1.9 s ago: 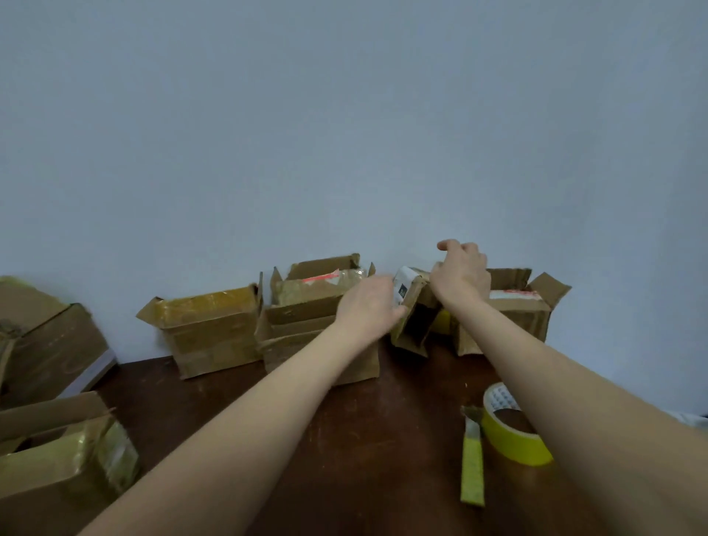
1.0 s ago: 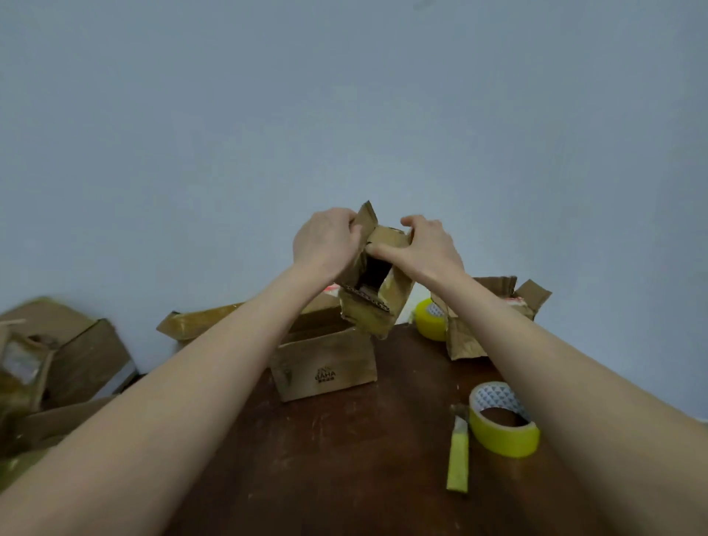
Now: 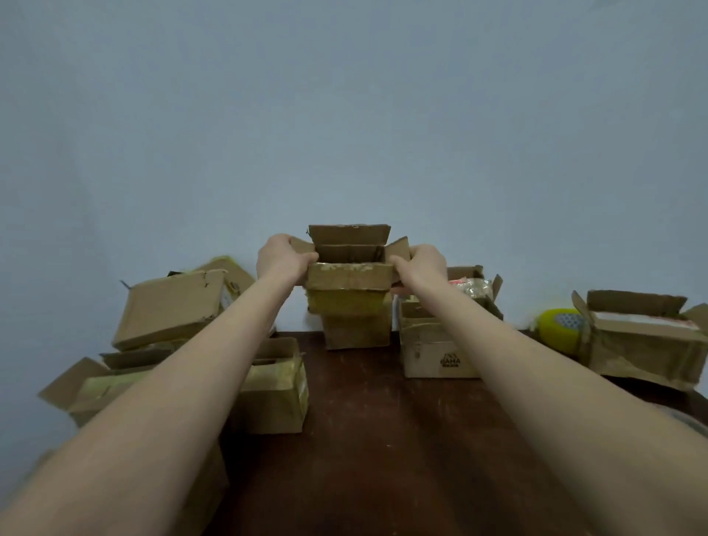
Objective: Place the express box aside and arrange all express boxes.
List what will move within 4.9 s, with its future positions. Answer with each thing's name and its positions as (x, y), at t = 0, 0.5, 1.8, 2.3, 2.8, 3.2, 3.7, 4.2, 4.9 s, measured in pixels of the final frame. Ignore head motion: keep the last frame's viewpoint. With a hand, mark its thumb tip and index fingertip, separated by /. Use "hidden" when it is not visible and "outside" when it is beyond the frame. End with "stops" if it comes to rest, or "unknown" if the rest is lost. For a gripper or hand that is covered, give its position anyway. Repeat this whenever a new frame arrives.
small box with yellow-green taped side: (350, 274) (368, 331) (365, 327) (365, 327) (365, 327) (365, 327) (365, 327) (375, 336) (364, 325)
narrow box with red-and-white flap label: (642, 340) (642, 340) (620, 341) (573, 303) (519, 316) (537, 328) (517, 311) stops
left hand: (316, 251)/(295, 244) (351, 303)/(339, 312) (599, 331)/(604, 313) (523, 279)/(541, 259) (472, 292)/(470, 275) (486, 303)/(472, 295) (461, 330)/(466, 309) (361, 338)/(359, 314) (262, 330)/(265, 330)
right hand: (391, 255)/(395, 264) (401, 294)/(398, 294) (678, 317)/(702, 325) (632, 323)/(641, 324) (542, 324)/(543, 323) (569, 333)/(568, 328) (537, 299)/(539, 318) (367, 324)/(373, 327) (300, 373)/(312, 362)

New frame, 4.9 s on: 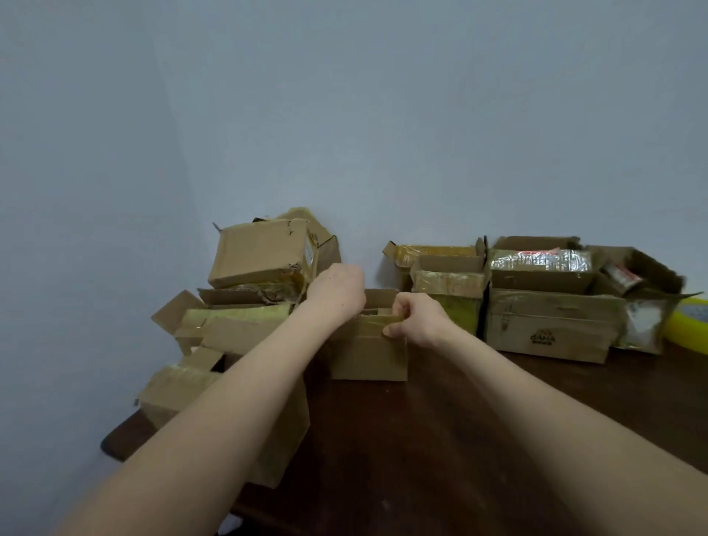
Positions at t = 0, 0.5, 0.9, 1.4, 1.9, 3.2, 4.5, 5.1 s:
brown box with glossy taped flap: (367, 339) (484, 339) (537, 341) (599, 354) (623, 353) (653, 343) stops
plain creased cardboard box: (216, 403) (216, 403) (216, 403) (216, 403) (216, 403) (442, 356) (502, 301) (509, 295)
left hand: (349, 283)/(351, 284) (490, 349)/(433, 316) (507, 319)/(502, 336) (545, 322)/(543, 329) (567, 302)/(551, 310) (405, 322)/(400, 355) (446, 293)/(447, 306) (444, 290)/(445, 302)
right hand: (383, 330)/(398, 321) (537, 387)/(552, 383) (543, 326)/(610, 322) outside (701, 281)/outside (503, 328)/(502, 306) (566, 302)/(568, 289) (566, 292)/(567, 282)

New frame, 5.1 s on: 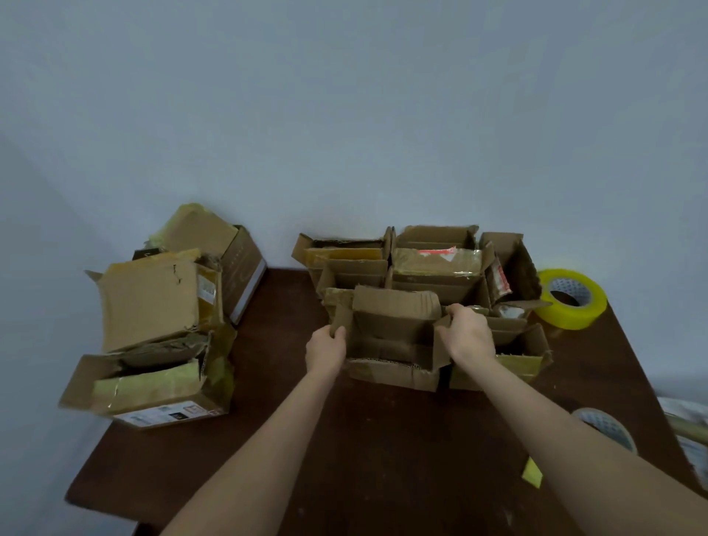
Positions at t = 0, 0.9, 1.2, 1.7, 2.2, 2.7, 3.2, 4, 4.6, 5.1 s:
wide box with orange-taped edge: (157, 298) (161, 299) (163, 282) (259, 267) (264, 286) (244, 306) (299, 330) stops
small brown box with yellowish tape: (194, 230) (194, 230) (194, 230) (194, 230) (194, 230) (194, 230) (194, 230) (195, 240) (226, 236) (249, 233)
left hand: (341, 326)/(345, 330) (115, 277)/(114, 283) (64, 253)/(101, 268) (218, 258)/(220, 257) (213, 256)/(218, 258) (195, 260)/(201, 275) (252, 313)/(249, 300) (171, 226)/(142, 227) (176, 236)/(178, 230) (183, 217)/(193, 215)
right hand: (442, 325)/(448, 306) (166, 270)/(199, 263) (234, 226)/(220, 250) (268, 251)/(314, 244) (314, 265)/(306, 272) (284, 299)/(290, 296) (324, 304)/(338, 284) (185, 247)/(210, 234) (217, 218)/(247, 227) (264, 229)/(279, 220)

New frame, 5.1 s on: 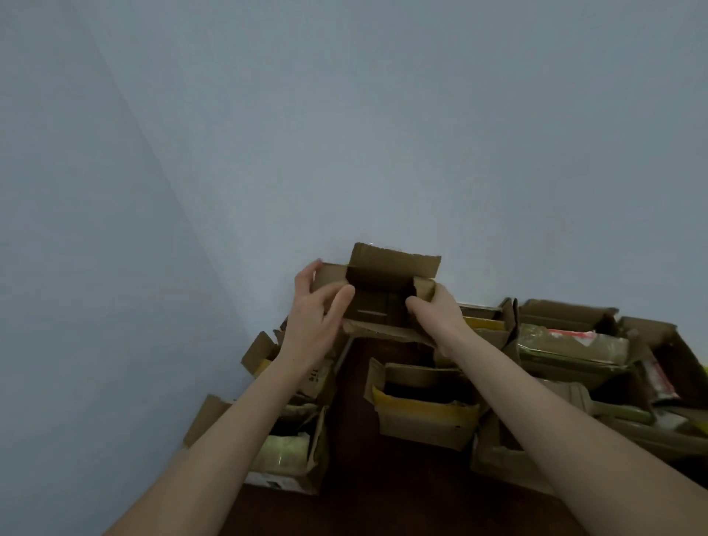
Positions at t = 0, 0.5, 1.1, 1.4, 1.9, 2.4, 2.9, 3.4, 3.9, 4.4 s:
small brown box with yellowish tape: (382, 296) (391, 357) (425, 466) (431, 467) (435, 475) (435, 482) stops
brown box with white stripe: (317, 321) (317, 321) (317, 321) (317, 321) (317, 321) (314, 312) (317, 312) (344, 303) (346, 310) (327, 307)
left hand: (356, 287)/(353, 281) (348, 347)/(348, 323) (394, 482)/(385, 419) (378, 458)/(377, 431) (387, 454)/(377, 406) (306, 323)/(292, 301) (283, 300)/(290, 298) (313, 307)/(298, 290) (315, 311)/(321, 311) (287, 300)/(278, 289)
right hand: (408, 298)/(418, 288) (451, 346)/(452, 345) (490, 476)/(485, 479) (494, 493)/(495, 483) (467, 464)/(495, 450) (347, 338)/(361, 325) (367, 304)/(393, 287) (397, 316)/(399, 316) (400, 320)/(412, 306) (346, 313)/(352, 303)

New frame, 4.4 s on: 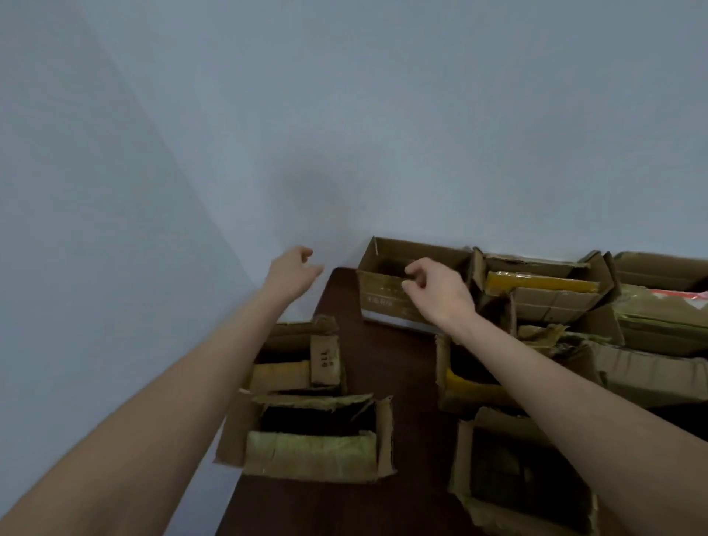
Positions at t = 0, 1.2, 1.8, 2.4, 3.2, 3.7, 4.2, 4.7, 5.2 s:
small box marked 114 with orange tape: (295, 359) (366, 314) (376, 321) (371, 314) (393, 349) (395, 342) (386, 329) stops
yellow-taped box with white shipping label: (312, 439) (312, 439) (312, 439) (312, 439) (312, 439) (312, 439) (312, 439) (324, 433) (356, 409)
left hand: (321, 263)/(306, 248) (330, 312)/(331, 282) (343, 320)/(332, 329) (345, 333)/(324, 274) (376, 361)/(358, 313) (380, 353)/(366, 310) (280, 396)/(250, 352) (286, 404)/(283, 395) (336, 429)/(328, 370)
right hand: (404, 278)/(407, 264) (431, 310)/(429, 312) (439, 307)/(435, 310) (434, 303)/(430, 300) (428, 340)/(447, 314) (435, 326)/(447, 316) (355, 413)/(390, 362) (404, 406)/(403, 374) (427, 384)/(436, 369)

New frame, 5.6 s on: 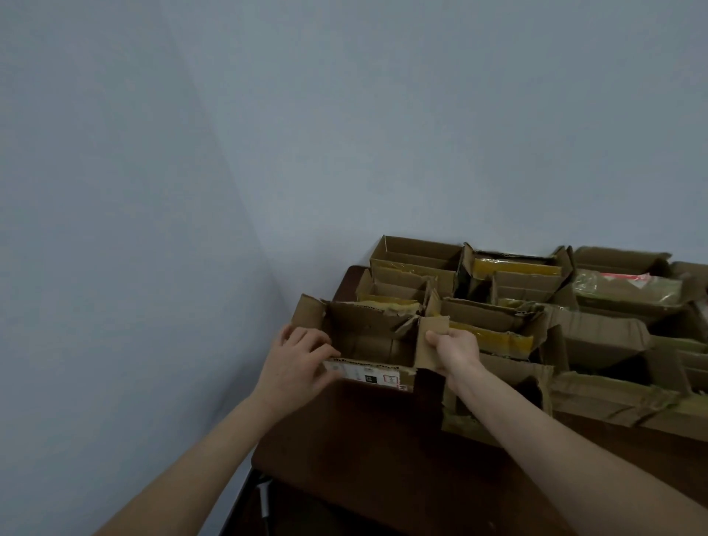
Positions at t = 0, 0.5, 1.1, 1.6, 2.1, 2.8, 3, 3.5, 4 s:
small brown box with yellowish tape: (498, 400) (498, 400) (494, 399) (498, 392) (493, 388) (514, 396) (506, 393) (509, 391) (505, 387)
yellow-taped box with white shipping label: (368, 345) (368, 371) (393, 367) (389, 366) stops
left hand: (343, 364)/(335, 359) (337, 370)/(323, 335) (376, 344)/(361, 312) (373, 382)/(386, 367) (421, 380)/(429, 347) (552, 438)/(535, 385) (510, 415)/(513, 415) (514, 411)/(520, 409) (507, 408)/(513, 404)
right hand: (428, 333)/(432, 330) (422, 358)/(435, 330) (452, 351)/(469, 324) (480, 411)/(464, 395) (472, 392)/(474, 370) (631, 404)/(628, 360) (633, 400)/(608, 366) (643, 398)/(613, 375) (635, 394)/(613, 374)

